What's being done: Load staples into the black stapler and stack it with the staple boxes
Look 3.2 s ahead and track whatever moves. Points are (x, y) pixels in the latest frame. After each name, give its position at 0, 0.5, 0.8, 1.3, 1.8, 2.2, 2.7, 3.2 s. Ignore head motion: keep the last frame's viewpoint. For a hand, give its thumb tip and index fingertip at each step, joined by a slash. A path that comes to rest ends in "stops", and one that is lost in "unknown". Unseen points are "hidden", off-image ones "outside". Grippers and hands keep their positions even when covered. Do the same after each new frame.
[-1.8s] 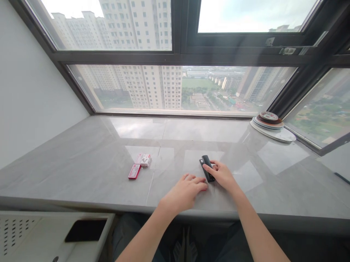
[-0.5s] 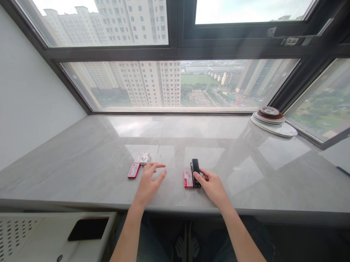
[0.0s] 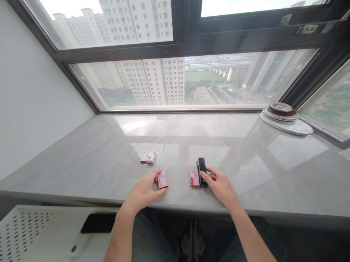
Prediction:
pink staple box: (162, 179) (197, 179) stops
pink staple box: (144, 157) (144, 157) (144, 157) (142, 168) (196, 177) stops
left hand: (165, 187)/(165, 172) (201, 191)/(203, 174) (181, 166)/(182, 155) (146, 175)/(147, 163) (202, 189)/(202, 170) (204, 194)/(200, 170) (200, 184)/(192, 171) (186, 169)/(185, 177)
right hand: (203, 172)/(203, 170) (205, 174)/(204, 174) (205, 174)/(205, 173) (205, 174)/(205, 172) (205, 175)/(204, 172) (206, 175)/(204, 174) (212, 174)/(207, 169) (206, 179)/(208, 169)

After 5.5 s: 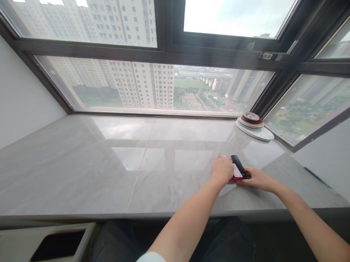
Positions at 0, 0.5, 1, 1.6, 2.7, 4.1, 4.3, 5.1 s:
black stapler: (239, 166) (238, 167) (238, 167) (238, 167) (238, 167) (236, 166) (219, 167) (190, 169)
pink staple box: hidden hidden (231, 179) (231, 179) (231, 179) (228, 178) (211, 178) (160, 178)
pink staple box: hidden hidden (232, 176) (232, 176) (232, 176) (229, 175) (212, 175) (159, 175)
pink staple box: (236, 172) (234, 171) (234, 171) (234, 171) (234, 171) (231, 171) (214, 171) (159, 171)
small white patterned box: hidden (224, 160) (224, 160) (224, 160) (224, 160) (223, 159) (208, 159) (160, 161)
right hand: (237, 182)/(232, 175) (218, 184)/(213, 171) (183, 182)/(184, 168) unknown

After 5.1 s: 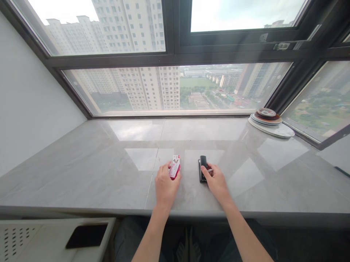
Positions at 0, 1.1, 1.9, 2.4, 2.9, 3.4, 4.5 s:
black stapler: (203, 168) (204, 169) (196, 170) (182, 168) (191, 171) stops
pink staple box: (174, 177) (176, 174) (184, 184) (182, 187) (186, 185) (188, 184) (182, 187)
pink staple box: (174, 174) hidden (138, 180) stops
pink staple box: (174, 170) (148, 164) stops
left hand: (177, 171)/(173, 162) (156, 176)/(155, 169) (182, 191)/(189, 180) (182, 192)/(183, 176) (179, 193)/(181, 184) stops
right hand: (204, 166)/(205, 164) (201, 170)/(206, 163) (203, 174)/(196, 164) (179, 165)/(181, 164) (205, 175)/(204, 184) (197, 177)/(199, 180) (179, 174)/(178, 175)

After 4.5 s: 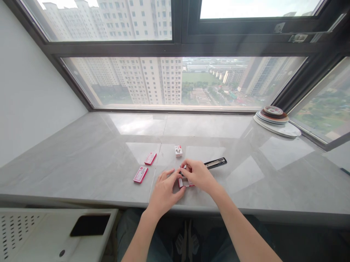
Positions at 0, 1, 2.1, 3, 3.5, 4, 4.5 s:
black stapler: (208, 165) (208, 165) (193, 168) (196, 166) (204, 172) (175, 167) (150, 161)
pink staple box: (186, 183) (194, 181) (193, 181) (152, 170) hidden hidden hidden
pink staple box: (150, 159) (150, 159) (150, 159) (151, 156) (168, 153) (162, 157) (140, 153)
small white patterned box: (178, 151) (178, 151) (178, 151) (178, 151) (180, 151) (169, 158) (146, 153)
left hand: (182, 188)/(184, 178) (184, 177)/(183, 183) (197, 184)/(194, 178) (157, 169)/(155, 155) (178, 162)/(177, 149) (168, 168)/(171, 160) (144, 162)/(148, 155)
right hand: (184, 170)/(183, 171) (205, 181)/(208, 187) (191, 169)/(191, 165) (197, 166)/(195, 160) (203, 169)/(202, 167) (175, 165)/(174, 162) (149, 168)/(153, 157)

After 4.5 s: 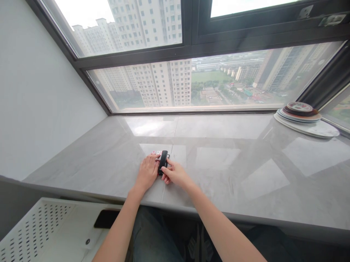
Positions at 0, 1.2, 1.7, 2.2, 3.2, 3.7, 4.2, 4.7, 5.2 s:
black stapler: (163, 162) (165, 162) (165, 162) (165, 162) (165, 162) (165, 162) (164, 161) (189, 160) (206, 164)
left hand: (158, 163)/(161, 156) (199, 182)/(202, 173) (199, 183)/(202, 172) (199, 182)/(201, 171) (201, 183)/(201, 168) (201, 183)/(201, 169) (195, 184)/(199, 170) (192, 180)/(195, 185) (201, 179)/(202, 167)

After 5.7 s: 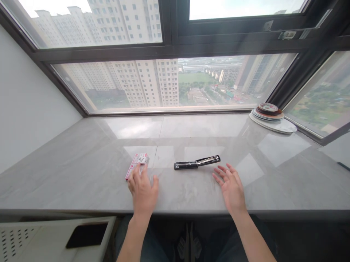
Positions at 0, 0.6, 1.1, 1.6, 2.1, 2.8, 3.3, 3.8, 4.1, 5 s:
black stapler: (191, 164) (191, 164) (191, 164) (191, 164) (191, 164) (193, 168) (190, 173) (195, 173) (196, 172) (209, 166)
pink staple box: (138, 171) (185, 182) (195, 180) (187, 181) (196, 181) (194, 184) (194, 184) (194, 184) (194, 184) (188, 180)
left hand: (156, 175)/(151, 166) (183, 187)/(185, 175) (188, 188)/(188, 179) (188, 188)/(189, 174) (184, 179)/(184, 172) (183, 175)/(182, 169) (184, 179)/(182, 172) (184, 179)/(183, 173) (185, 178)/(185, 171) (184, 189)/(197, 176)
right hand: (230, 171)/(227, 164) (192, 178)/(192, 183) (204, 176)/(208, 183) (195, 180)/(194, 183) (205, 185)/(204, 177) (191, 178)/(189, 177) (188, 174)/(186, 172) (203, 176)/(203, 179) (206, 167)/(204, 163) (208, 166)/(208, 164)

